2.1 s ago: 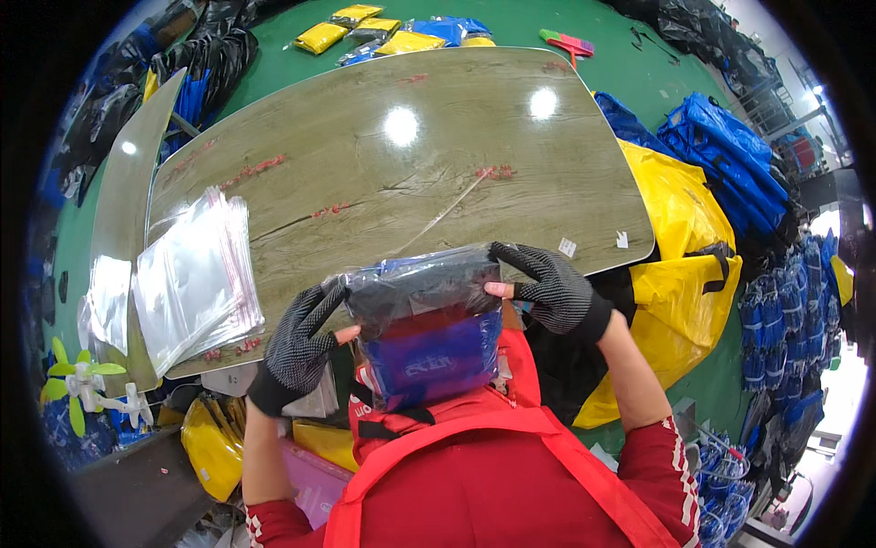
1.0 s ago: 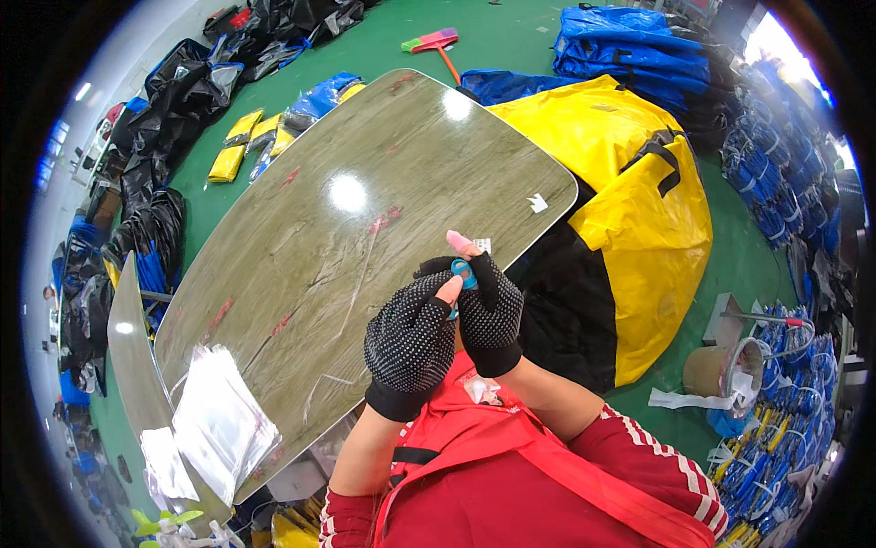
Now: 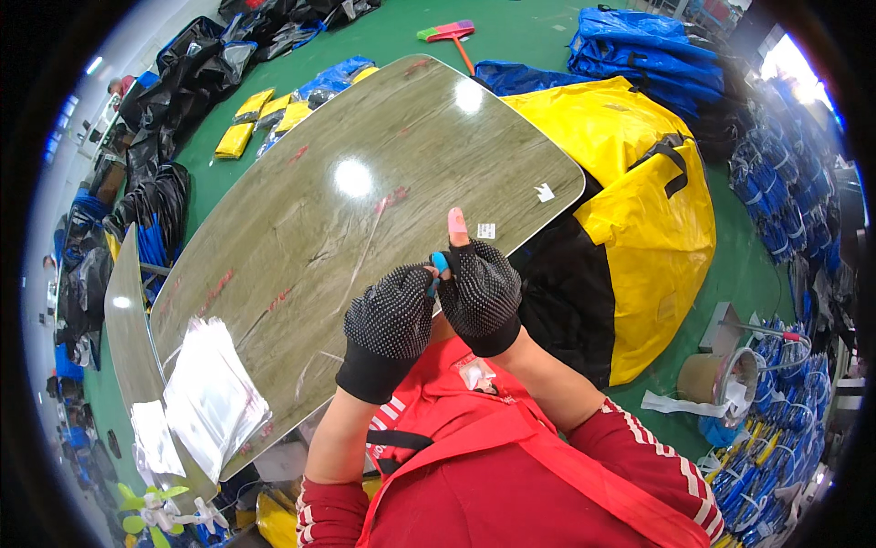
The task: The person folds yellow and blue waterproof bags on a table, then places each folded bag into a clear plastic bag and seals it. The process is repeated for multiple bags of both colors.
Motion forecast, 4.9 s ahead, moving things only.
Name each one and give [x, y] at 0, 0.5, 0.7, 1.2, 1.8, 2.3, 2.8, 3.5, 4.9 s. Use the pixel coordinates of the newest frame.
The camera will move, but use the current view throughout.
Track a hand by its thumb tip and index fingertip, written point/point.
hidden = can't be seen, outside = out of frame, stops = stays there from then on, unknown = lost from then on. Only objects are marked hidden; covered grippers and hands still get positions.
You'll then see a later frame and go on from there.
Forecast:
yellow and black waterproof bag: [627, 271] [627, 271] [627, 271] [627, 271] [642, 264] [392, 196] [367, 285] [319, 300] [353, 301]
left hand: [429, 296]/[429, 278] [438, 309]/[426, 285] [444, 294]/[430, 280] [364, 290]/[340, 267] [465, 338]/[476, 320] [164, 246]/[189, 226] [218, 356]/[211, 356] [402, 260]/[392, 216] [276, 207]/[258, 183]
right hand: [443, 263]/[456, 210] [420, 281]/[429, 223] [428, 271]/[436, 211] [558, 213]/[623, 216] [664, 233]/[666, 237] [390, 447]/[376, 440] [497, 186]/[512, 154] [490, 182]/[484, 154] [438, 223]/[426, 215]

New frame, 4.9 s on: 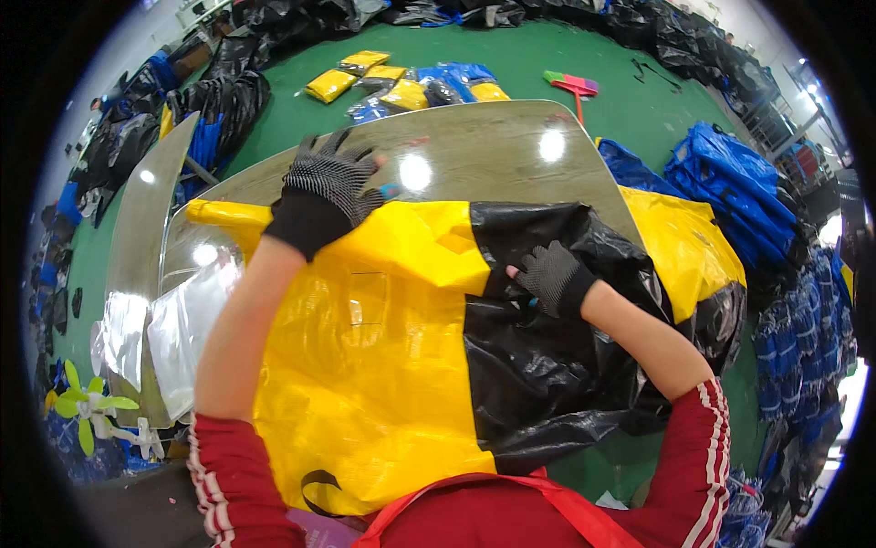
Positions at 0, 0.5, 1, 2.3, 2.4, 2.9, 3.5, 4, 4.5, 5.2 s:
yellow and black waterproof bag: [431, 336] [424, 334] [443, 342] [417, 307] [419, 303] [422, 303] [446, 293] [448, 291] [470, 337] [451, 344]
left hand: [390, 196]/[380, 158] [305, 276]/[293, 245] [506, 333]/[529, 289] [233, 415]/[238, 405] [250, 413]/[253, 405] [233, 329]/[214, 317] [444, 326]/[443, 277] [451, 283]/[455, 244] [483, 370]/[501, 348] [251, 427]/[245, 418]
right hand: [529, 288]/[520, 274] [534, 289]/[540, 248] [557, 444]/[546, 423] [537, 269]/[541, 253] [536, 267]/[543, 253] [539, 262]/[547, 255] [547, 248]/[549, 229] [520, 325]/[518, 284] [536, 285]/[546, 264] [523, 265]/[535, 260]

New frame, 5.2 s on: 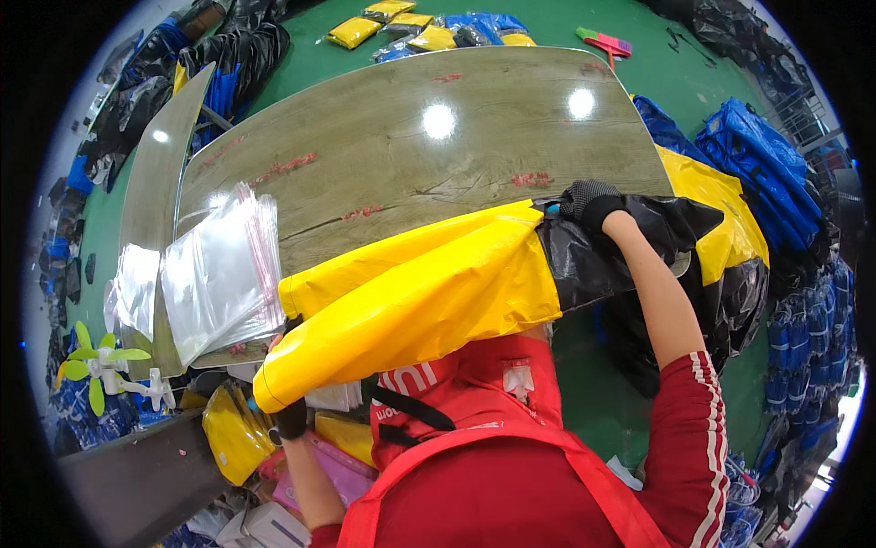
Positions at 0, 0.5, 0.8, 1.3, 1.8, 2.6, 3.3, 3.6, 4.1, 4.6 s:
yellow and black waterproof bag: [479, 281] [496, 276] [503, 269] [516, 271] [526, 257] [470, 259] [444, 278] [436, 277] [436, 276] [545, 248]
left hand: [265, 368]/[259, 358] [294, 308]/[273, 280] [408, 266]/[386, 230] [524, 285]/[518, 226] [595, 284]/[593, 229] [549, 304]/[557, 294] [343, 286]/[317, 254] [297, 327]/[295, 313] [302, 356]/[310, 333] [607, 277]/[617, 237]
right hand: [556, 206]/[568, 204] [568, 212]/[575, 209] [567, 211]/[572, 209] [643, 282]/[649, 253] [665, 314]/[665, 312] [540, 287]/[555, 237] [474, 259]/[480, 211] [426, 290]/[427, 249] [442, 305]/[444, 260] [462, 302]/[458, 281]

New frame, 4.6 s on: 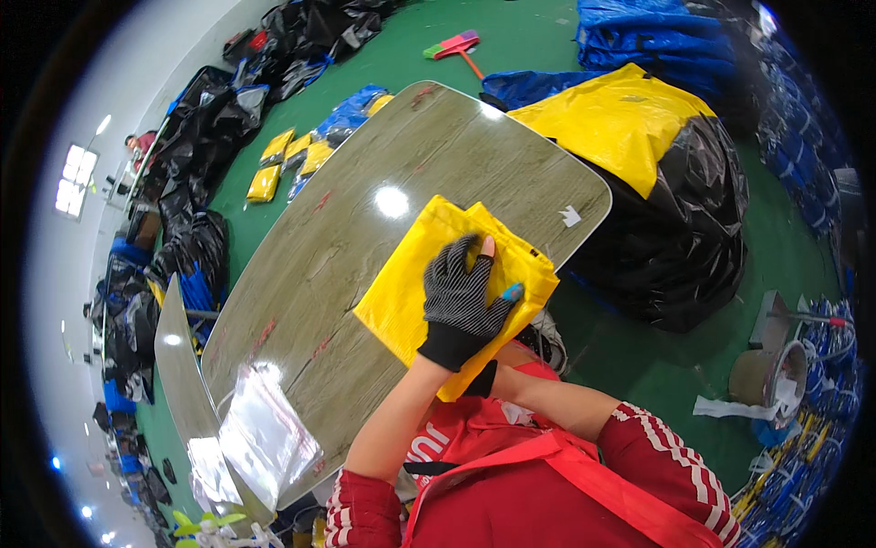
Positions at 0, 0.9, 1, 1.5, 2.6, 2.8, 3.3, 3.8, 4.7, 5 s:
yellow and black waterproof bag: [456, 292] [452, 337] [462, 361] [417, 327] [448, 284] [450, 303] [434, 332] [414, 424] stops
clear plastic bag: [267, 436] [267, 436] [267, 436] [267, 436] [336, 381] [340, 380] [325, 390] [319, 384] [332, 355] [337, 354]
clear plastic bag: hidden hidden hidden hidden [330, 380] [334, 380] [324, 388] [297, 389] [325, 364] [325, 364]
left hand: [509, 285]/[493, 245] [444, 282]/[446, 251] [441, 305]/[441, 276] [395, 367]/[388, 365] [355, 379]/[347, 374] [377, 370]/[361, 369] [348, 370]/[345, 367] [374, 416]/[367, 414] [337, 417]/[335, 409] [353, 412]/[337, 403]
right hand: [432, 370]/[422, 354] [511, 316]/[494, 300] [519, 298]/[507, 293] [465, 298]/[456, 285] [490, 266]/[485, 244] [486, 269]/[479, 251] [463, 306]/[462, 286] [372, 339]/[390, 338] [401, 350]/[414, 333] [402, 342]/[402, 337]

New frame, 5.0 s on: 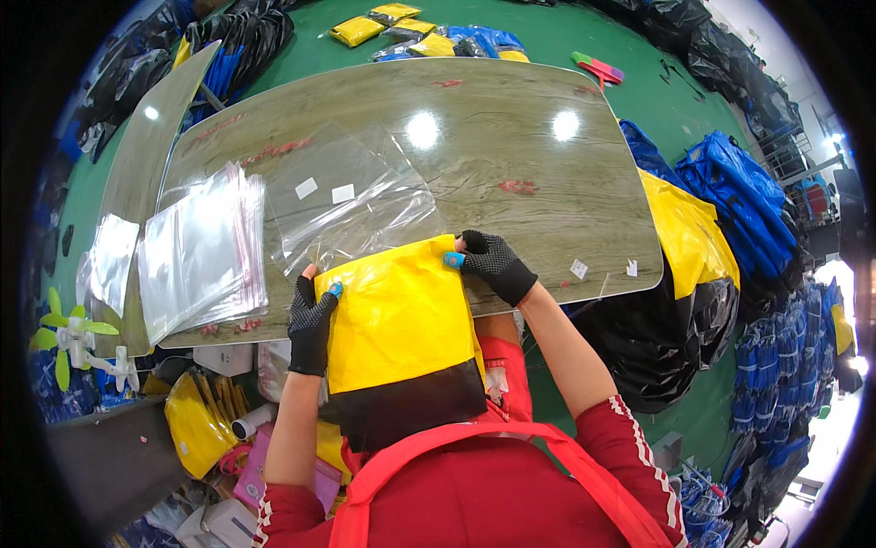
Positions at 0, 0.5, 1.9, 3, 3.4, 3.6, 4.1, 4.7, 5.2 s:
yellow and black waterproof bag: [401, 340] [404, 340] [458, 353] [464, 354] [466, 362] [457, 360] [449, 360] [446, 358] [475, 356]
clear plastic bag: [372, 219] [379, 217] [456, 280] [473, 316] [480, 313] [471, 325] [458, 313] [453, 325] [488, 394]
left hand: [333, 288]/[315, 268] [338, 292]/[318, 268] [410, 350]/[406, 315] [411, 427]/[411, 377] [422, 386]/[420, 338] [389, 334]/[392, 309] [394, 345]/[393, 316] [390, 358]/[394, 334] [391, 307]/[383, 262]
right hand: [451, 256]/[445, 251] [468, 252]/[470, 250] [505, 388]/[499, 364] [511, 399]/[507, 369] [509, 377]/[510, 337] [504, 375]/[502, 342] [500, 359]/[496, 337] [503, 371]/[500, 343] [520, 244]/[509, 228]

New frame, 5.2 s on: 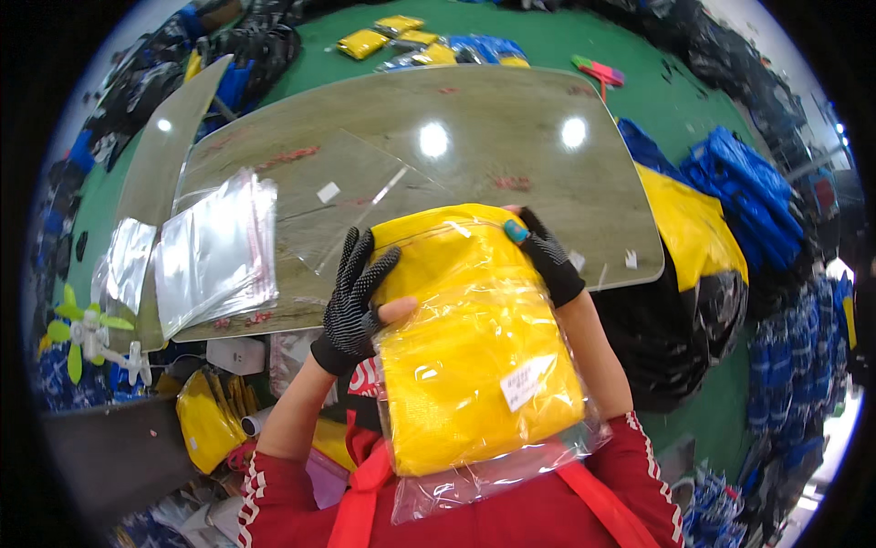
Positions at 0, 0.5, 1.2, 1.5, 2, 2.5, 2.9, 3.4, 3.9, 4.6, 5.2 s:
yellow and black waterproof bag: [472, 342] [424, 332] [428, 357] [442, 355] [443, 340] [461, 327] [521, 283] [486, 214] [496, 190] [433, 334] [428, 328]
clear plastic bag: [482, 377] [427, 345] [428, 367] [442, 365] [442, 350] [461, 327] [535, 260] [488, 204] [498, 178] [435, 311] [426, 306]
left hand: [390, 295]/[383, 253] [385, 273]/[372, 247] [410, 316]/[404, 287] [447, 351]/[428, 284] [400, 296]/[395, 282] [376, 230]/[374, 236] [406, 131]/[447, 145] [357, 126]/[374, 141] [353, 144]/[365, 124] [358, 196]/[369, 210] [363, 198]/[377, 197]
right hand: [513, 235]/[504, 221] [497, 246]/[501, 250] [482, 308]/[479, 256] [471, 314]/[479, 267] [514, 274]/[508, 263] [521, 225]/[518, 223] [562, 179]/[543, 172] [576, 198]/[566, 165] [594, 196]/[597, 176] [521, 158]/[519, 164] [385, 194]/[385, 188]

